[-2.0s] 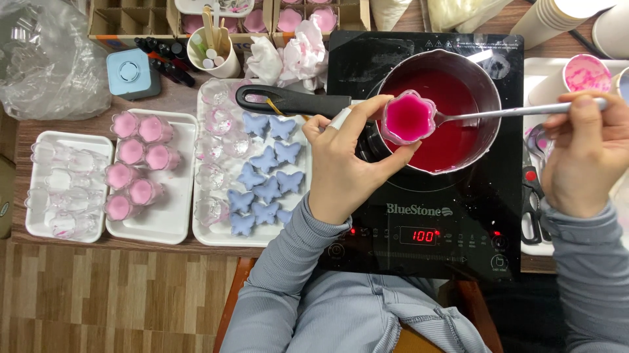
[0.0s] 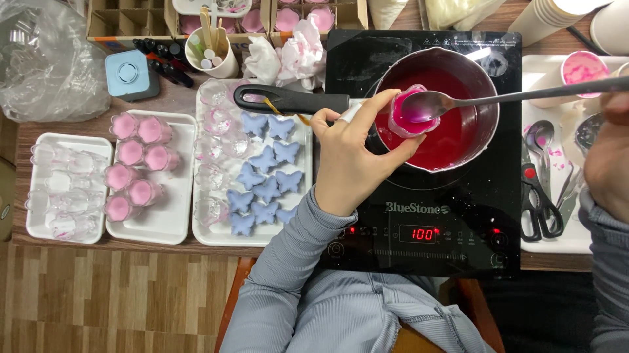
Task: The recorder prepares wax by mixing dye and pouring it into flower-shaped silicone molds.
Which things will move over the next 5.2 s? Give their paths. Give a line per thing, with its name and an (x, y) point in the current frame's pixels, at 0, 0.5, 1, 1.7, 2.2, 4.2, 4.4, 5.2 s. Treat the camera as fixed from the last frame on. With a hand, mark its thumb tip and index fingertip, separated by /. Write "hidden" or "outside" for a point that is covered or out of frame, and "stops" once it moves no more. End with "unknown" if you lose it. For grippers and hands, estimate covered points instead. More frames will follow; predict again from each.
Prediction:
long metal spoon: hidden hidden (541, 71) (524, 90) (493, 103) hidden hidden (553, 67)

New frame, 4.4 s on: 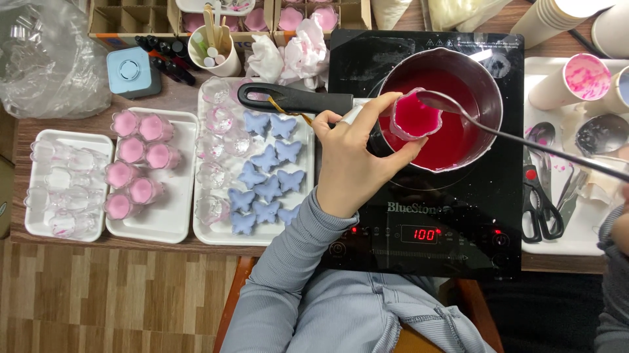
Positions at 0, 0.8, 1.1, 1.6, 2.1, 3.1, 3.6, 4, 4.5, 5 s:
long metal spoon: hidden (551, 73) (531, 106) (502, 110) (545, 78) (521, 86) (518, 91) (515, 95) (511, 101) (472, 136)
clear flower-shaped mold with dark pink wax: (416, 115) (416, 115) (415, 114) (414, 114) (414, 113) (417, 115) (417, 114) (414, 114) (405, 119) (373, 134)
left hand: (423, 144)/(400, 97) (424, 145)/(400, 98) (424, 145)/(400, 98) (423, 145)/(399, 98) (422, 142)/(399, 96) (426, 143)/(404, 97) (424, 144)/(401, 96) (421, 145)/(398, 97) (414, 150)/(387, 102) (385, 163)/(355, 116)

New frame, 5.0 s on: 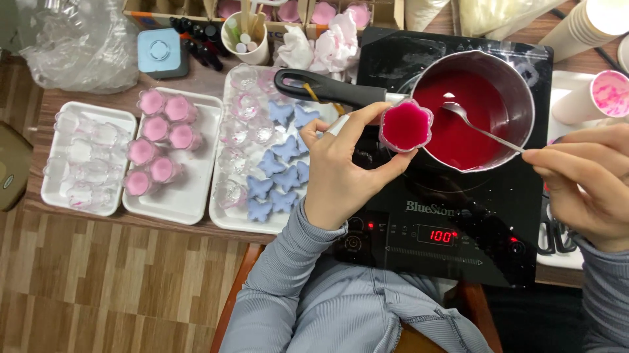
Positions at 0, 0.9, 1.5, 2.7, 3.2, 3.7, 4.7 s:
long metal spoon: (496, 138) (474, 146) (456, 147) stops
clear flower-shaped mold with dark pink wax: (406, 126) (356, 145) (296, 153) (186, 175) (167, 181) (166, 181) (157, 183)
left hand: (414, 156)/(391, 107) (374, 171)/(345, 126) (328, 177)/(295, 137) (232, 185)/(198, 161) (214, 190)/(181, 168) (210, 195)/(179, 169) (210, 196)/(170, 181)
right hand: (531, 164)/(531, 154) (485, 172)/(469, 168) (423, 195)/(419, 190) (210, 189)/(184, 123) (192, 191)/(154, 136) (191, 186)/(151, 140) (193, 185)/(153, 140)

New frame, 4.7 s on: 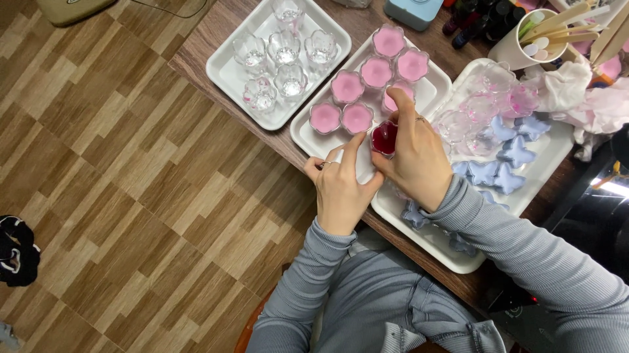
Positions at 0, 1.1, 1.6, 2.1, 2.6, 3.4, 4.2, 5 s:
clear flower-shaped mold with dark pink wax: (385, 138) (391, 157) stops
clear flower-shaped mold with light pink wax: (395, 98) (395, 98) (410, 101) (411, 103) (456, 119) (599, 309) (602, 308) (595, 300)
left hand: (381, 170)/(363, 133) (393, 165)/(368, 130) (377, 129)/(365, 103) (379, 122)/(373, 95) (441, 159)/(433, 95) (589, 338)/(610, 284) (590, 331)/(616, 289) (584, 323)/(612, 279)
right hand: (375, 150)/(395, 89) (420, 115)/(425, 74) (408, 123)/(409, 82) (409, 126)/(414, 81) (443, 150)/(472, 93) outside outside outside

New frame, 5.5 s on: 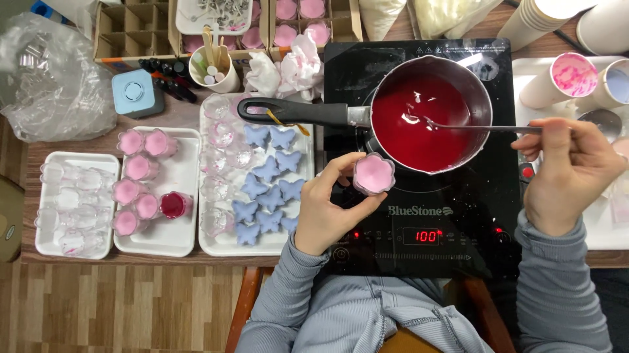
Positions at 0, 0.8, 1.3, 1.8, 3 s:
long metal spoon: (491, 127) (483, 111) (448, 146) (480, 121) (488, 113)
clear flower-shaped mold with light pink wax: (374, 174) (370, 172) (370, 175) (363, 177) (383, 163)
left hand: (382, 196)/(363, 153) (379, 192)/(360, 153) (378, 196)/(359, 155) (369, 197)/(352, 156) (391, 188)/(368, 139)
right hand: (555, 122)/(541, 131) (563, 122)/(553, 126) (475, 145)/(480, 144) (520, 127)/(520, 126) (584, 95)/(567, 109)

